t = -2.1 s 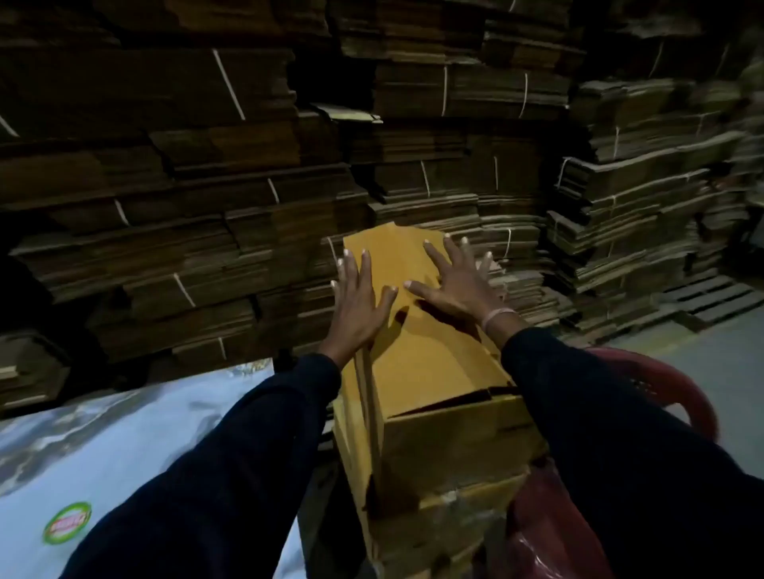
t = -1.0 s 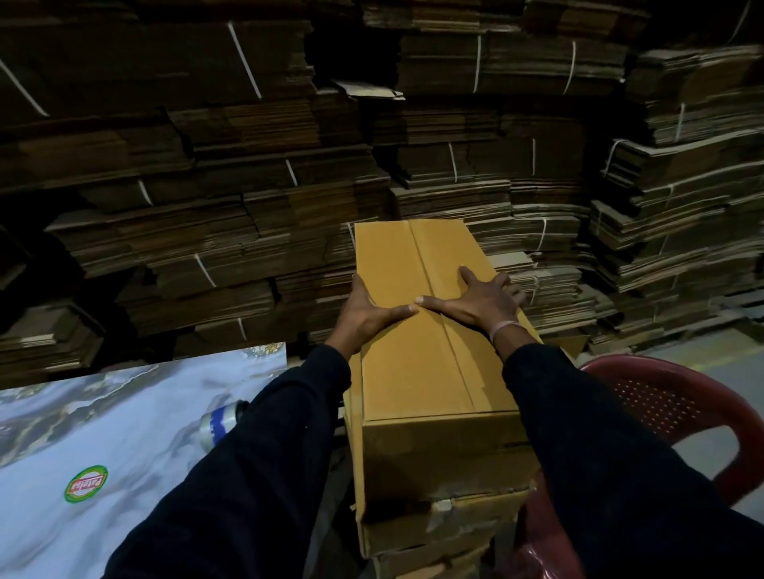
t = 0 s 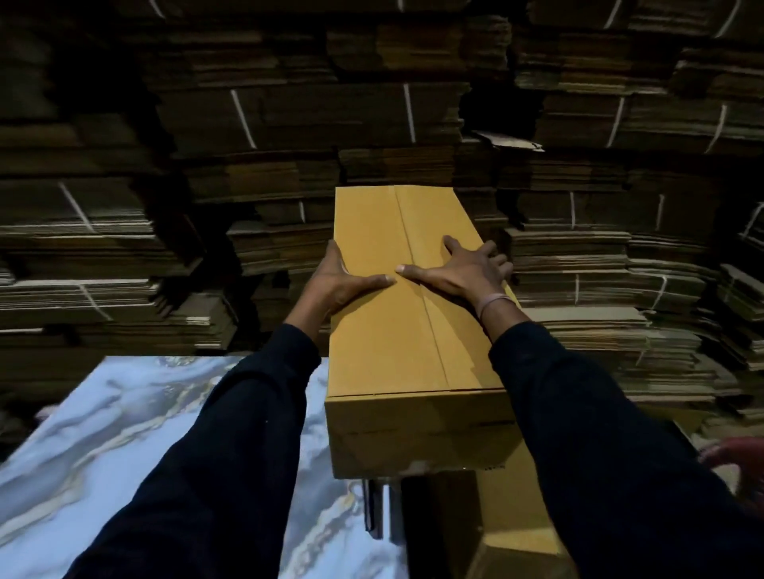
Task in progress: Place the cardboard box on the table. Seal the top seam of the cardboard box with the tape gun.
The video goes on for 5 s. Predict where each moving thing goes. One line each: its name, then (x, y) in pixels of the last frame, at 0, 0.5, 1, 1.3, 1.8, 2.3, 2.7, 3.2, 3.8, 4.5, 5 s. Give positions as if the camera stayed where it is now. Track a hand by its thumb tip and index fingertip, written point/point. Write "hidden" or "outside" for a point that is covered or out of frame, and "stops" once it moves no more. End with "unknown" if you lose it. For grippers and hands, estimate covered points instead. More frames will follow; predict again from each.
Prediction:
yellow-brown cardboard box: (414, 310) (238, 329) (222, 421) (228, 424) (235, 426) (238, 406) stops
blue tape gun with tape roll: (375, 507) (375, 507) (375, 507) (375, 507) (375, 507) (372, 444) (378, 445) (380, 407) (287, 308) (261, 285) (262, 284)
left hand: (390, 279)/(348, 242) (180, 302)/(156, 266) (165, 408)/(148, 367) (180, 404)/(152, 370) (228, 399)/(238, 367) (240, 385)/(247, 352) (239, 385)/(247, 352) (241, 384)/(250, 350) (229, 327)/(245, 308) (206, 304)/(211, 295) (223, 290)/(229, 285)
right hand: (401, 268)/(447, 241) (189, 292)/(258, 264) (172, 397)/(246, 360) (179, 398)/(250, 360) (252, 391)/(269, 372) (337, 472)/(379, 462) (354, 486)/(372, 479) (354, 426)/(350, 430) (253, 313)/(252, 325) (231, 295)/(232, 303) (229, 295)/(230, 303)

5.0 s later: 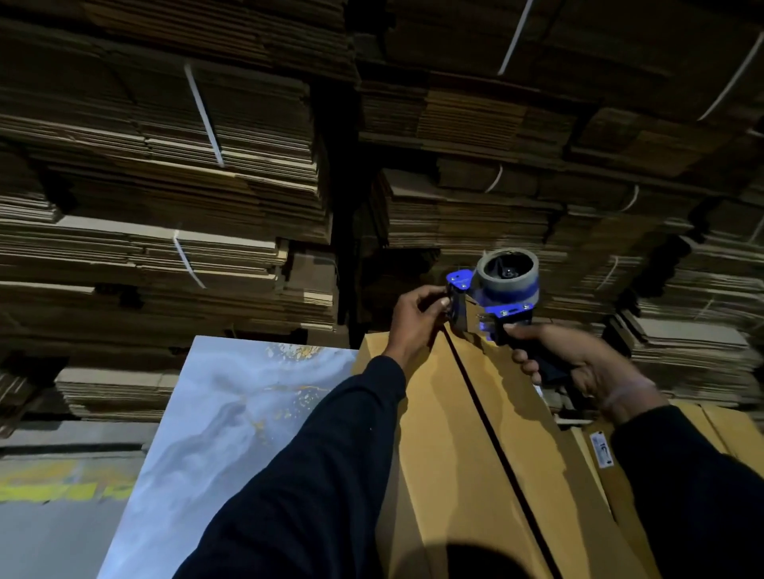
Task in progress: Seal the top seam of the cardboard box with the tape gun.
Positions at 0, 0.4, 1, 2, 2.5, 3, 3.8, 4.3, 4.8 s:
blue tape gun with tape roll: (498, 301) (502, 305) (500, 303) (510, 294) (501, 285) (484, 306) (472, 322) stops
left hand: (443, 302)/(445, 291) (444, 300)/(445, 298) (442, 293)/(442, 286) (433, 298)/(435, 298) (428, 291)/(436, 303) (427, 312)/(425, 307) (411, 317)/(414, 314) (406, 319)/(411, 314) (416, 322)/(419, 301)
right hand: (503, 331)/(501, 343) (505, 335)/(511, 349) (500, 330)/(503, 343) (504, 329)/(506, 341) (503, 326)/(503, 332) (484, 348)/(490, 348) (474, 366)/(480, 360) (470, 369)/(475, 365) (470, 370)/(473, 367)

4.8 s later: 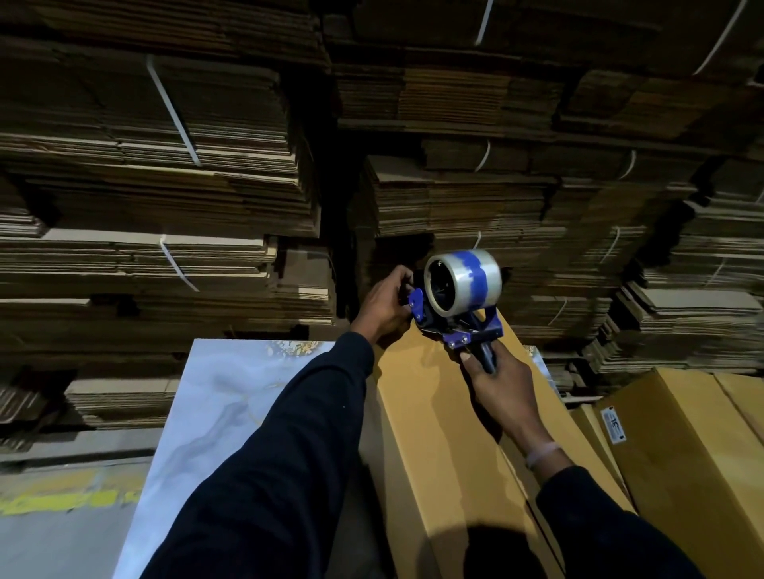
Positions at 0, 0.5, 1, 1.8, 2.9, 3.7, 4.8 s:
blue tape gun with tape roll: (460, 308) (459, 308) (454, 307) (466, 334) (478, 354) (501, 393) (538, 456)
left hand: (411, 309)/(412, 287) (417, 310)/(418, 317) (408, 320)/(410, 316) (406, 317)/(414, 312) (422, 316)/(437, 313) (439, 344)/(448, 317) (449, 366)/(458, 338)
right hand: (467, 354)/(470, 351) (466, 354)/(471, 352) (464, 350)/(468, 349) (479, 381)/(487, 375) (491, 406)/(496, 394) (515, 453)/(518, 437) (560, 534)/(564, 514)

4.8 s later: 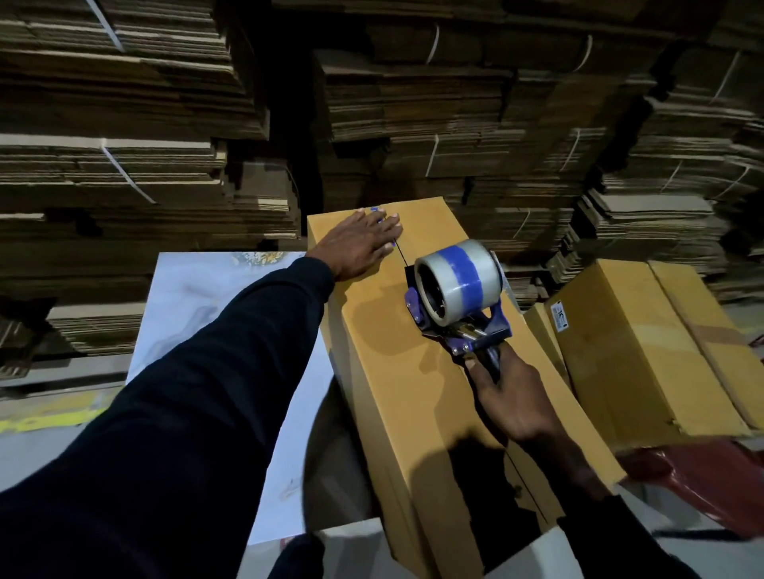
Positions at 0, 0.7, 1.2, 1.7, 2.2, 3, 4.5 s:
blue tape gun with tape roll: (458, 307) (456, 307) (436, 261) (436, 255) (455, 288) (458, 291) (514, 385)
left hand: (390, 246)/(401, 223) (400, 277)/(415, 254) (380, 223)/(391, 204) (392, 248)/(408, 235) (397, 246)/(408, 227) (408, 285)/(423, 276) (441, 337)/(459, 315)
right hand: (471, 361)/(478, 350) (468, 359)/(475, 354) (448, 308)/(455, 303) (450, 304)/(459, 299) (469, 341)/(478, 332) (472, 346)/(482, 337) (532, 452)/(533, 430)

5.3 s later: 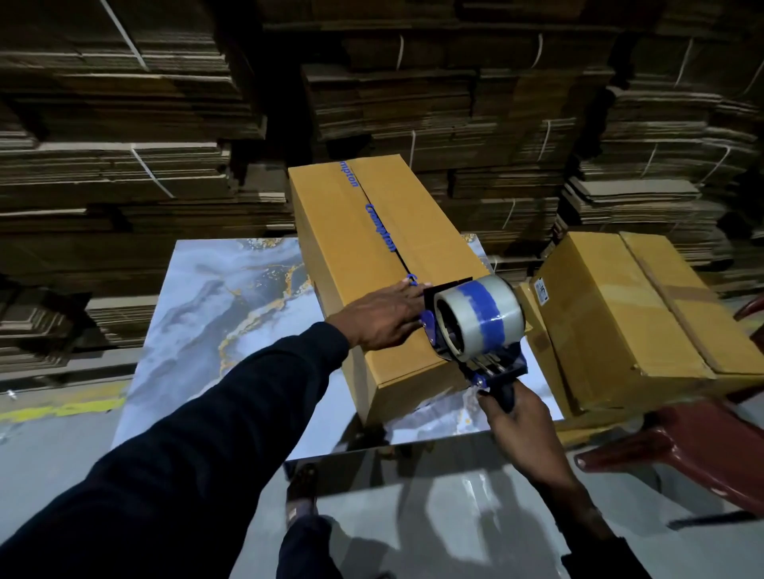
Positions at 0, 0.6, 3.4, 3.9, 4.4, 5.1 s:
blue tape gun with tape roll: (477, 338) (495, 368) hidden hidden (454, 360) (453, 353)
right hand: (482, 395)/(486, 399) (496, 436)/(499, 439) unknown

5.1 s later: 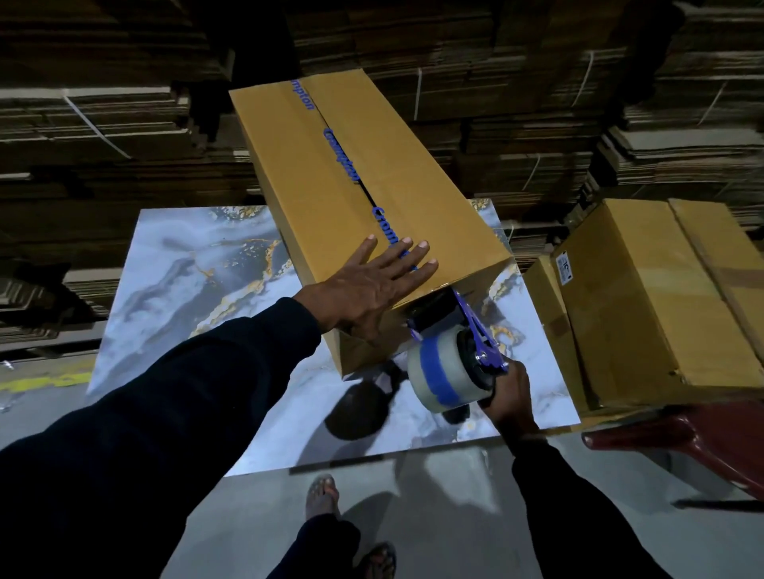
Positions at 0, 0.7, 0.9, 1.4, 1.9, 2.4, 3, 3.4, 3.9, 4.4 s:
blue tape gun with tape roll: (457, 358) (563, 327) (551, 307) (532, 203) (525, 192) (521, 186) (465, 143) (495, 157) (477, 152) (476, 152)
left hand: (385, 342)/(431, 257) (432, 315)/(442, 249) (440, 303)/(449, 246) (413, 307)/(453, 246) (420, 296)/(448, 245) (398, 253)/(400, 203) (358, 175)/(341, 140) (321, 142)/(299, 115) (312, 112)/(292, 86) (302, 106)/(276, 84)
right hand: (482, 378)/(484, 382) (505, 366)/(521, 389) (492, 343)/(512, 365) (469, 262)/(494, 279) (467, 257)/(490, 275) (466, 256)/(489, 270) (419, 219)/(437, 230) (437, 225)/(454, 238) stops

